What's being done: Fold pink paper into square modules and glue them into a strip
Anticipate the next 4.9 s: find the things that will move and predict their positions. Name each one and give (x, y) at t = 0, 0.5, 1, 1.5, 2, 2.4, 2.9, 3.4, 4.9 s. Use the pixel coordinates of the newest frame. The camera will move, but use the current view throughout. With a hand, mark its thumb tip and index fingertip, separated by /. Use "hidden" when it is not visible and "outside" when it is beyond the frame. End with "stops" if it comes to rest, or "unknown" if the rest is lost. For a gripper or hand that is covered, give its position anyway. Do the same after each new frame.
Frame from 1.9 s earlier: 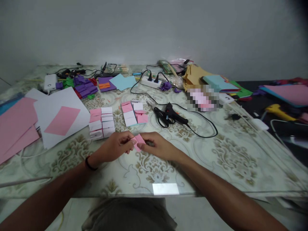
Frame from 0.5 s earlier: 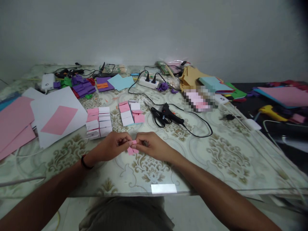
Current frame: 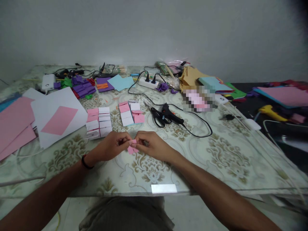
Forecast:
folded pink paper module: (133, 147) (134, 141) (133, 148) (134, 144) (134, 140) (134, 141) (133, 140) stops
left hand: (133, 142)/(131, 147) (131, 142)/(126, 148) (133, 145)/(123, 151) (132, 148)/(124, 153) (131, 142)/(126, 148) (130, 142)/(125, 150) (130, 140)/(126, 149) (129, 136)/(123, 148) (132, 139)/(130, 139)
right hand: (129, 145)/(139, 148) (133, 140)/(136, 139) (130, 146)/(139, 149) (132, 142)/(139, 147) (133, 144)/(143, 147) (132, 142)/(142, 147) (133, 141)/(142, 147) (132, 144)/(129, 134) (135, 139)/(133, 139)

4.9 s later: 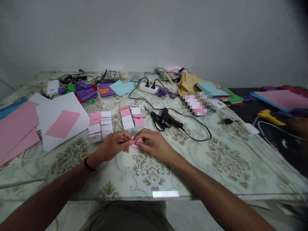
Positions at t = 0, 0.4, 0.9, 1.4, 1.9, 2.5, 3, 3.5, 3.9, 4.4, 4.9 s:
folded pink paper module: (135, 142) (133, 141) (133, 140) (133, 139) (134, 148) (132, 140) (130, 132) (132, 140) stops
small pink and white paper module panel: (132, 117) (132, 117) (132, 117) (132, 117) (131, 117) (132, 121) (136, 130) (138, 136) stops
black hot glue gun: (169, 118) (169, 118) (169, 118) (169, 118) (169, 118) (169, 118) (169, 118) (169, 118) (169, 118) (168, 118) (175, 110)
left hand: (133, 142)/(132, 142) (133, 140)/(130, 142) (131, 141)/(130, 141) (130, 140)/(130, 137) (129, 147)/(129, 148) (127, 138)/(128, 139) (125, 133)/(125, 135) (128, 139)/(128, 141) stops
right hand: (136, 142)/(134, 143) (136, 141)/(136, 142) (136, 141)/(136, 142) (136, 141)/(136, 141) (137, 135)/(135, 123) (138, 134)/(136, 129) (141, 136)/(137, 135) (146, 132)/(145, 135) (173, 117)/(172, 113) (169, 122)/(169, 118) (170, 113)/(172, 118)

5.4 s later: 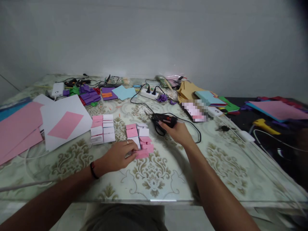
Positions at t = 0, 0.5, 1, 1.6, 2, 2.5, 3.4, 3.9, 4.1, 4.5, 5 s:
folded pink paper module: (141, 154) (111, 117) (104, 117) (124, 130) stops
small pink and white paper module panel: (139, 138) (139, 138) (139, 138) (136, 126) stops
thick pink and white paper module block: (103, 129) (104, 130) (103, 130) (121, 154) stops
black hot glue gun: (166, 119) (163, 121) (151, 149) (145, 143) (140, 148) (140, 149) (141, 149) (143, 148) (146, 147) (149, 146) (149, 145)
left hand: (137, 153)/(137, 154) (107, 118)/(107, 119) (101, 118)/(100, 121) (121, 130)/(120, 133) stops
right hand: (160, 122)/(160, 122) (157, 124)/(159, 124) (154, 162)/(149, 163) (142, 152)/(141, 148) (137, 157)/(142, 155) (137, 158)/(142, 156) (138, 157)/(142, 157) (141, 157)/(144, 156) (145, 155)/(146, 154) (149, 155)/(152, 154) (148, 154)/(151, 153)

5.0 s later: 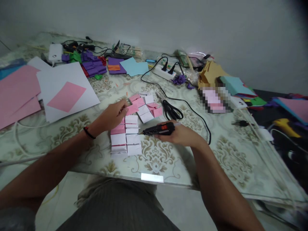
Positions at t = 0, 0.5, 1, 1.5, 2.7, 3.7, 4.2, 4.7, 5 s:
black hot glue gun: (161, 129) (154, 133) (151, 133) (151, 134) (153, 137) (159, 135) (162, 133) stops
right hand: (154, 137)/(157, 137) (145, 141)/(150, 139) (143, 141)/(148, 140) (143, 142)/(149, 140) (144, 147)/(149, 144) (154, 144)/(155, 143) (157, 143)/(158, 142) stops

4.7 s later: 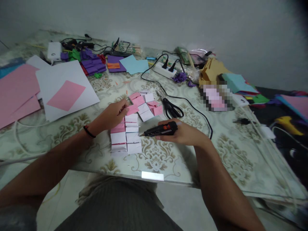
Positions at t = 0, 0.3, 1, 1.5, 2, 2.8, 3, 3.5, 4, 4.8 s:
black hot glue gun: (163, 130) (163, 131) (162, 130) (161, 128) (160, 129) (155, 134) (153, 136) (154, 134) (160, 133) (163, 130)
right hand: (155, 139)/(159, 137) (156, 141)/(159, 139) (155, 140)/(157, 138) (154, 138)/(158, 136) (153, 138)/(158, 137) (148, 142)/(153, 141) (147, 144)/(151, 142) (147, 141)/(153, 141) (154, 142)/(158, 141) (153, 140)/(160, 137)

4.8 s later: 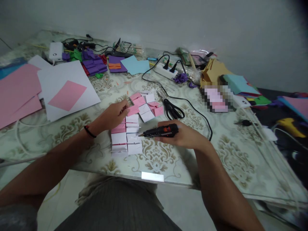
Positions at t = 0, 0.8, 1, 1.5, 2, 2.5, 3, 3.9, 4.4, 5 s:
folded pink paper module: (133, 110) (131, 106) (135, 109) (149, 123) (138, 133) (135, 137) stops
black hot glue gun: (164, 131) (201, 114) (201, 127) (189, 126) stops
left hand: (129, 110)/(126, 112) (128, 107)/(127, 107) (130, 109)/(130, 108) (143, 122)/(146, 121) (132, 119)/(136, 115) (129, 121)/(135, 118) (134, 125)/(136, 119) (127, 140)/(137, 124) (129, 139)/(137, 123) (132, 138)/(138, 124)
right hand: (154, 141)/(161, 138) (189, 123)/(200, 121) (195, 133)/(199, 129) (162, 125)/(162, 116) (140, 133)/(139, 133) (138, 137)/(136, 137) (136, 137)/(134, 138) (134, 139)/(133, 140) (142, 139)/(142, 139) (141, 138)/(142, 140)

